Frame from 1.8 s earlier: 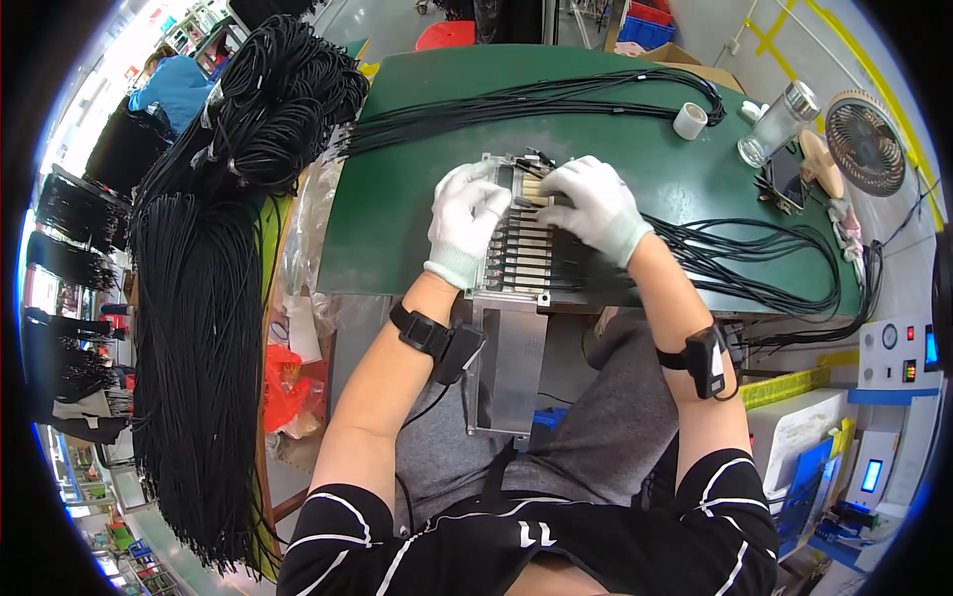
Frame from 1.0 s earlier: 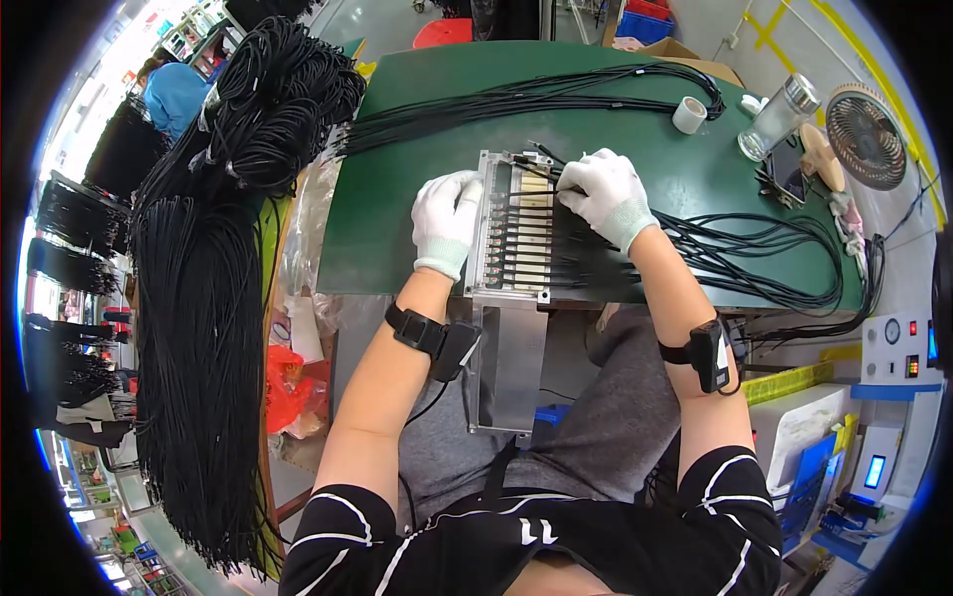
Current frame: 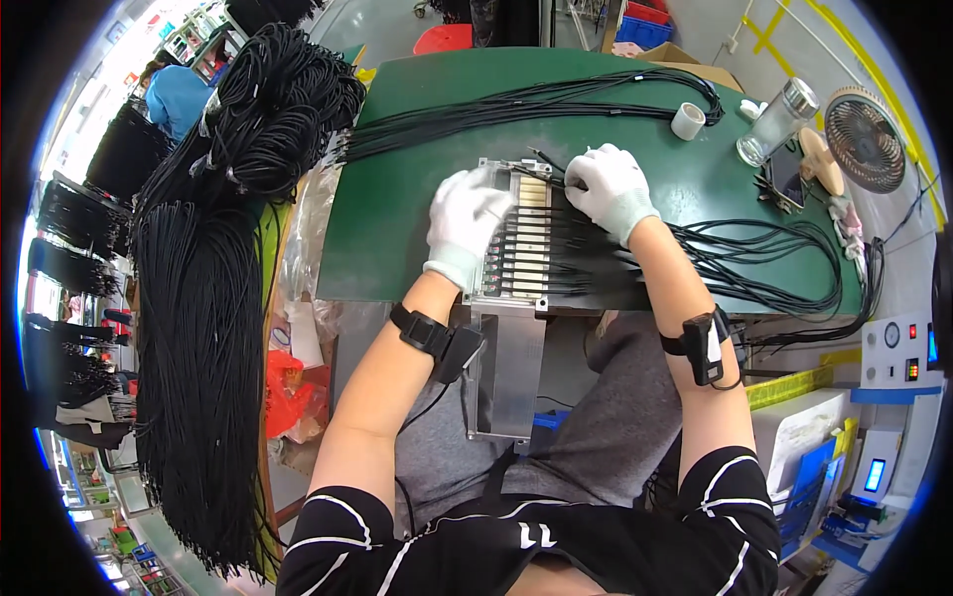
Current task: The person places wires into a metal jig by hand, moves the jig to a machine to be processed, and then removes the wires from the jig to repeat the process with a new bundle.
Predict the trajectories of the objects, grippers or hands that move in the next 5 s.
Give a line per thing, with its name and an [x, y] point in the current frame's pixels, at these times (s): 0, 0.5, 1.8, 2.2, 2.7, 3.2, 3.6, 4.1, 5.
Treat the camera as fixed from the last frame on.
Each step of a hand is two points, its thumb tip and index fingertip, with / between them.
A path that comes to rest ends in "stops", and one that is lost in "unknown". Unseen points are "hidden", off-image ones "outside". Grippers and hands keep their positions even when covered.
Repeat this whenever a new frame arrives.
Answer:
left hand: [513, 211]/[507, 201] [500, 195]/[492, 196] [531, 217]/[527, 196] [516, 200]/[510, 191] [509, 197]/[504, 199] [482, 182]/[475, 186] [482, 181]/[482, 178] [528, 209]/[523, 191] [516, 195]/[508, 198]
right hand: [572, 191]/[579, 183] [532, 206]/[535, 196] [558, 187]/[567, 178] [553, 191]/[556, 177] [521, 207]/[525, 193] [551, 190]/[552, 186] [558, 188]/[560, 184] [566, 180]/[573, 171] [524, 206]/[527, 194]

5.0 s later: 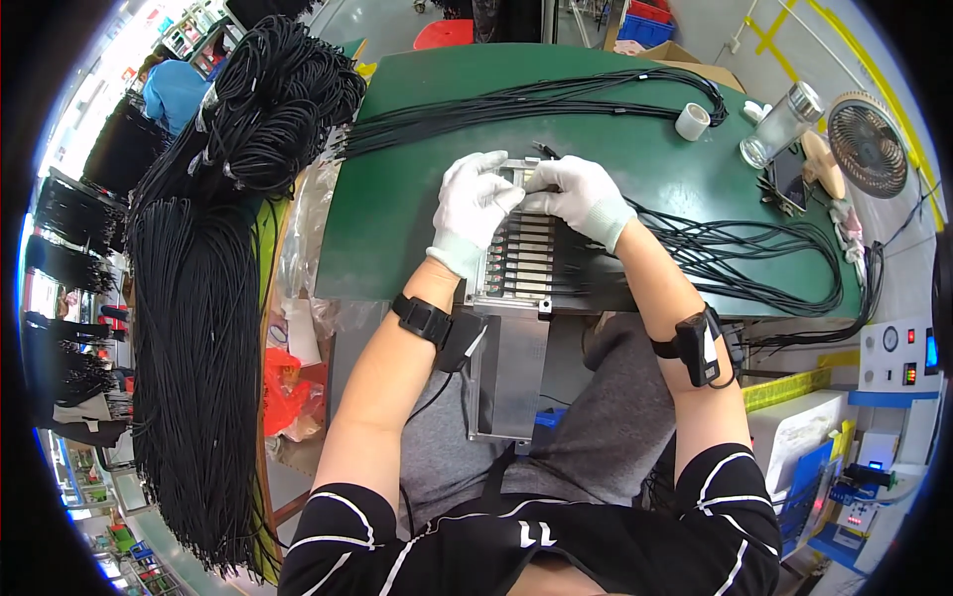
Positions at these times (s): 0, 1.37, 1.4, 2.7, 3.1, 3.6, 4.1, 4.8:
left hand: [517, 193]/[509, 196] [480, 173]/[481, 170] [481, 173]/[482, 169] [503, 175]/[499, 183] [491, 167]/[481, 167] [483, 168]/[486, 165] [526, 194]/[525, 169] [480, 203]/[484, 181]
right hand: [525, 204]/[528, 192] [564, 179]/[569, 176] [564, 179]/[569, 176] [541, 188]/[550, 176] [553, 186]/[551, 175] [560, 175]/[558, 170] [570, 189]/[545, 172] [540, 366]/[511, 347]

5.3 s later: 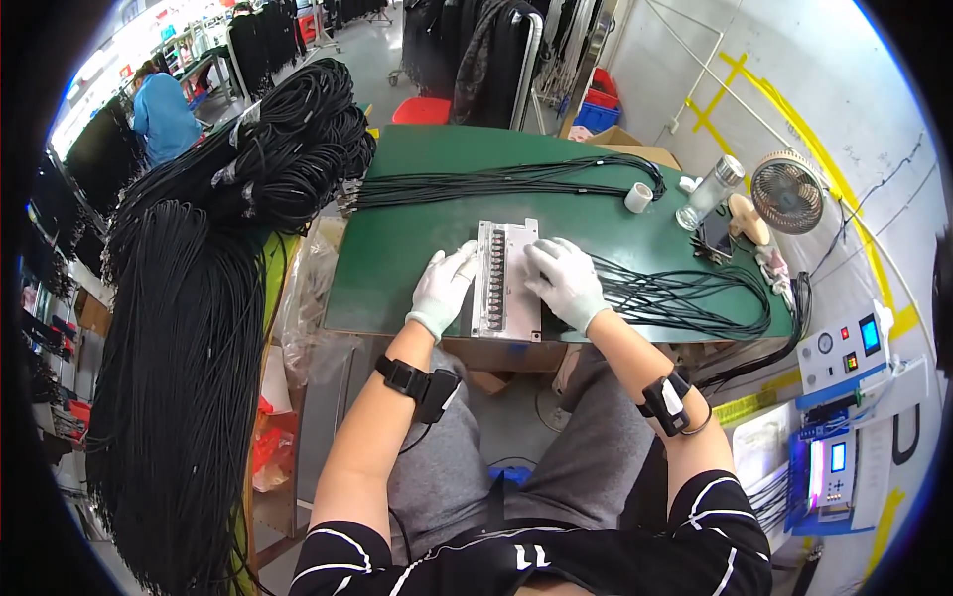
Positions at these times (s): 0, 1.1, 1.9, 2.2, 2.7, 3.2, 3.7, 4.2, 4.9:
metal jig with hinged lid: [815, 477] [815, 477] [815, 477] [815, 477] [815, 477] hidden hidden hidden [785, 493]
bundle of black wires: [762, 495] [762, 495] [762, 495] [762, 495] [762, 495] hidden hidden hidden [706, 523]
left hand: [474, 261]/[474, 246] [444, 247]/[441, 227] [441, 250]/[439, 232] [475, 270]/[465, 244] [484, 270]/[472, 245] [486, 270]/[472, 246] [484, 271]/[469, 247] [460, 266]/[459, 245] [438, 241]/[436, 224]
right hand: [525, 279]/[532, 254] [780, 492]/[781, 486] [773, 457]/[771, 455] [724, 452]/[728, 450] [721, 448]/[731, 441] [722, 440]/[731, 437] [684, 397]/[691, 396] [700, 409]/[704, 415] [785, 528]/[777, 534]

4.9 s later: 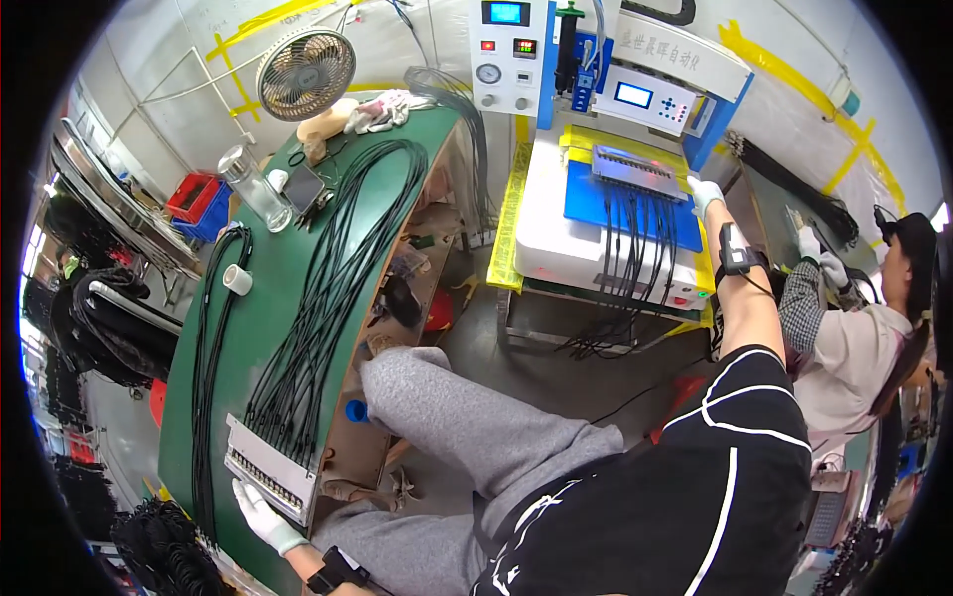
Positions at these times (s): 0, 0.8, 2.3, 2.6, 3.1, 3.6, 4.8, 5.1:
metal jig with hinged lid: [271, 469] [271, 469] [364, 113] [673, 93] [637, 207] [631, 208] [638, 174] [638, 174]
metal jig with hinged lid: [639, 173] [587, 192] [280, 456] [271, 443] [271, 450] [266, 453] [279, 440] [298, 418]
bundle of black wires: [331, 291] [331, 291] [446, 257] [660, 332] [650, 301] [630, 319] [629, 293] [629, 293]
bundle of black wires: [628, 276] [598, 316] [391, 444] [413, 413] [414, 408] [410, 409] [417, 402] [400, 415]
left hand: [246, 488]/[235, 478] [365, 448]/[345, 425] [276, 496]/[261, 472] [260, 478]/[256, 456] [257, 487]/[255, 468] [256, 489]/[258, 469] [271, 483]/[267, 479] [319, 468]/[284, 467]
right hand: [683, 177]/[686, 186] [643, 151]/[631, 153] outside [708, 84]/[677, 89] [669, 192]/[677, 194] [661, 196]/[677, 199] [632, 202]/[632, 190] [362, 299]/[367, 305]

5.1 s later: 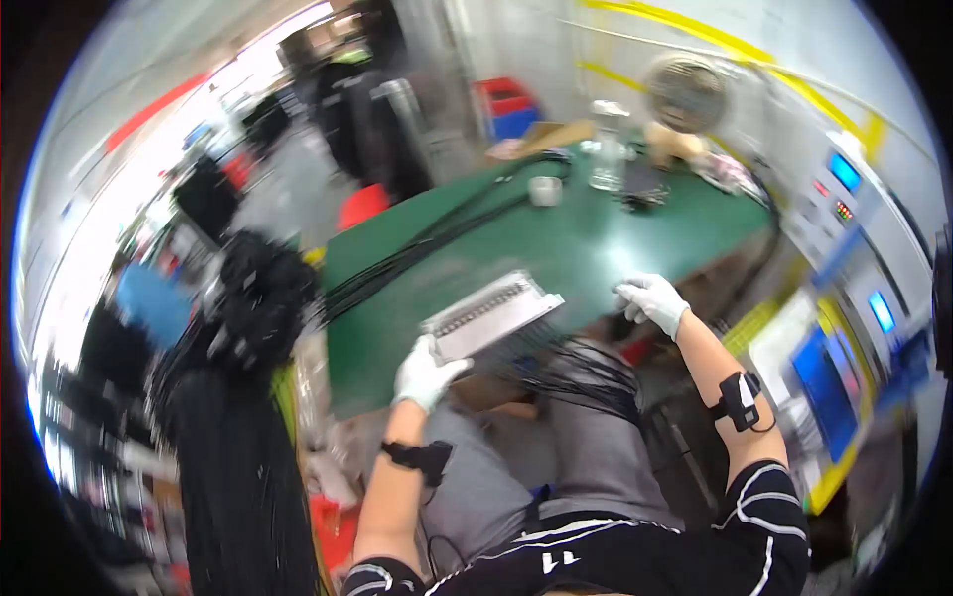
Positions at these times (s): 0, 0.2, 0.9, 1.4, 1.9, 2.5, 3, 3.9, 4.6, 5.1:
metal jig with hinged lid: [491, 317] [480, 327] [471, 335] [480, 328] [480, 327] [470, 327] [470, 327] [463, 352] [470, 312] [471, 310]
bundle of black wires: [581, 380] [555, 378] [518, 389] [525, 374] [511, 380] [509, 391] [432, 286] [398, 259] stops
left hand: [472, 361]/[440, 336] [459, 373]/[429, 363] [334, 372]/[328, 348] [459, 388]/[422, 334] [454, 392]/[415, 339] [519, 403]/[529, 341] [247, 362]/[256, 350] [374, 400]/[365, 401] [176, 416]/[174, 433] [159, 418]/[160, 418]
right hand: [615, 285]/[612, 292] [528, 297]/[543, 305] [572, 354]/[541, 354] [526, 387]/[517, 373] [511, 362]/[500, 372] [540, 432]/[536, 445] [551, 226]/[545, 223] [500, 354]/[462, 323] [486, 320]/[475, 284] [489, 318]/[479, 283]

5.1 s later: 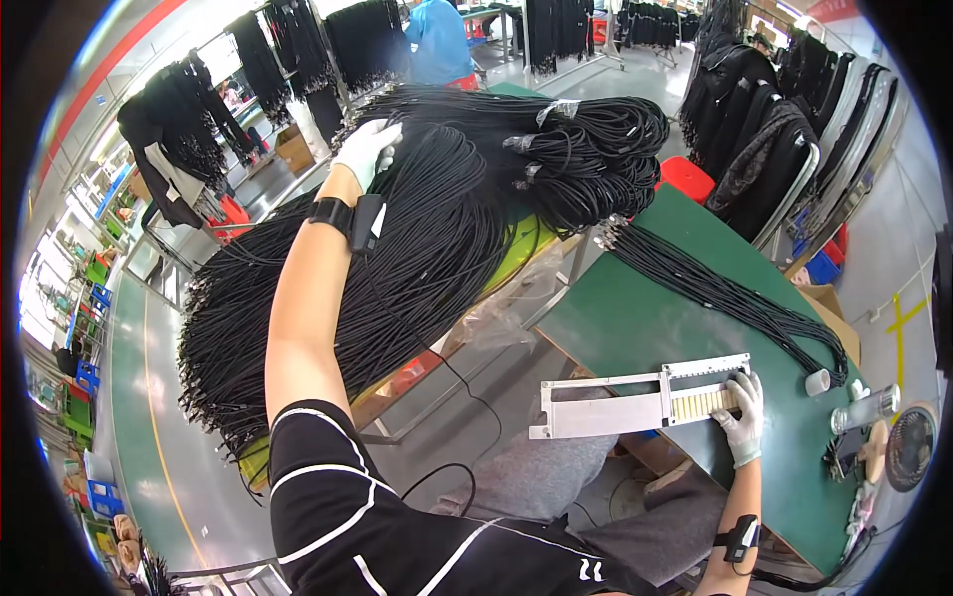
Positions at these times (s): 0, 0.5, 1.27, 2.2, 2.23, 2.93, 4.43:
bundle of black wires: hidden hidden hidden [389, 136] [389, 137] [284, 148] [357, 243]
left hand: [399, 127]/[400, 127] [419, 140]/[408, 152] [432, 121]/[421, 130] [417, 124]/[407, 135] [413, 122]/[405, 132] [221, 100]/[235, 91] [204, 260]/[209, 239]

